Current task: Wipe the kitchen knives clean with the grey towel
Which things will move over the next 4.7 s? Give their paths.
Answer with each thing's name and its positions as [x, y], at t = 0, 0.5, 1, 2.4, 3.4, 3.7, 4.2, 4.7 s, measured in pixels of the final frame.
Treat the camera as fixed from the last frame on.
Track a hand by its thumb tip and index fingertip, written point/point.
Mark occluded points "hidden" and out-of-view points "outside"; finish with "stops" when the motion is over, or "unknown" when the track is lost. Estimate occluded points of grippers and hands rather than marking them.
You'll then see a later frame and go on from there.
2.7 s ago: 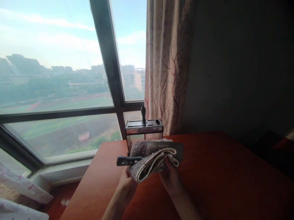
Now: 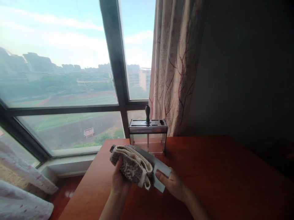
grey towel: [132, 166] [120, 164] [121, 164] [132, 164] [128, 169] [127, 166] stops
steel cleaver with black handle: [154, 166] [147, 168] [145, 169] [147, 173] [149, 169] [148, 166] [149, 164] [150, 161]
left hand: [124, 158]/[128, 153] [114, 158]/[116, 152] [116, 157]/[117, 155] [126, 159]/[129, 155] [126, 160]/[127, 157] [123, 160]/[125, 156] [122, 161]/[124, 155] [126, 164]/[126, 160]
right hand: [157, 174]/[154, 181] [156, 177]/[157, 182] [155, 179]/[155, 180] [153, 182]/[148, 175] [153, 178]/[151, 183] [158, 170]/[152, 178] [163, 164]/[156, 174] [164, 164]/[159, 171]

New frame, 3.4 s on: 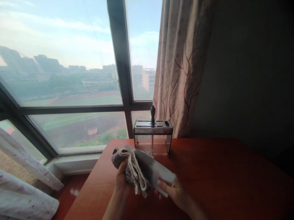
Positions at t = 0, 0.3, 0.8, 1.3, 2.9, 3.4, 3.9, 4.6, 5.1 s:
grey towel: [132, 169] [132, 167] [133, 169] [134, 167] [127, 166] [125, 167] [128, 167] [130, 168] [125, 167]
steel cleaver with black handle: [153, 171] [153, 167] [154, 165] [155, 163] [149, 173] [144, 172] [151, 167] [146, 186] [150, 174]
left hand: [130, 161]/[131, 157] [127, 160]/[129, 156] [126, 162]/[129, 155] [131, 165]/[131, 161] [123, 158]/[125, 153] [110, 159]/[119, 155] unknown
right hand: [158, 180]/[156, 185] [163, 172]/[157, 180] [168, 166]/[161, 176] [169, 167]/[164, 173] [158, 182]/[155, 183] [157, 187]/[154, 188] [164, 171]/[158, 170] [151, 200]/[153, 203] [161, 184]/[162, 185]

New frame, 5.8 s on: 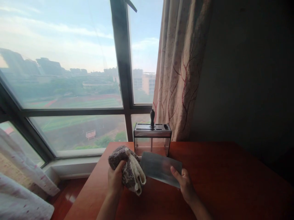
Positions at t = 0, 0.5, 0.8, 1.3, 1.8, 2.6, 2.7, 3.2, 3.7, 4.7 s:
grey towel: [129, 169] [124, 178] [125, 173] [126, 167] [131, 169] [138, 173] [133, 170] [120, 165] [122, 165] [128, 165]
steel cleaver with black handle: [154, 167] [156, 166] [152, 166] [154, 171] [156, 173] [156, 167] [153, 166] [149, 170] [153, 165] [155, 165]
left hand: [126, 161]/[123, 159] [121, 165]/[123, 162] unknown
right hand: [171, 167]/[171, 173] [174, 169]/[171, 163] [173, 165]/[169, 166] [168, 173]/[166, 179] [164, 178]/[164, 179] [163, 177]/[163, 179] [166, 176]/[166, 176] [164, 175]/[163, 175] [172, 166]/[168, 165] [167, 172]/[166, 171]

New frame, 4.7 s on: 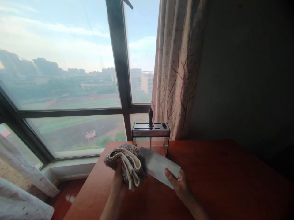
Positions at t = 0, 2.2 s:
steel cleaver with black handle: [154, 164] [140, 181]
left hand: [123, 160]/[128, 154] [121, 161]/[122, 160]
right hand: [166, 171]/[165, 170] [154, 189]/[154, 192]

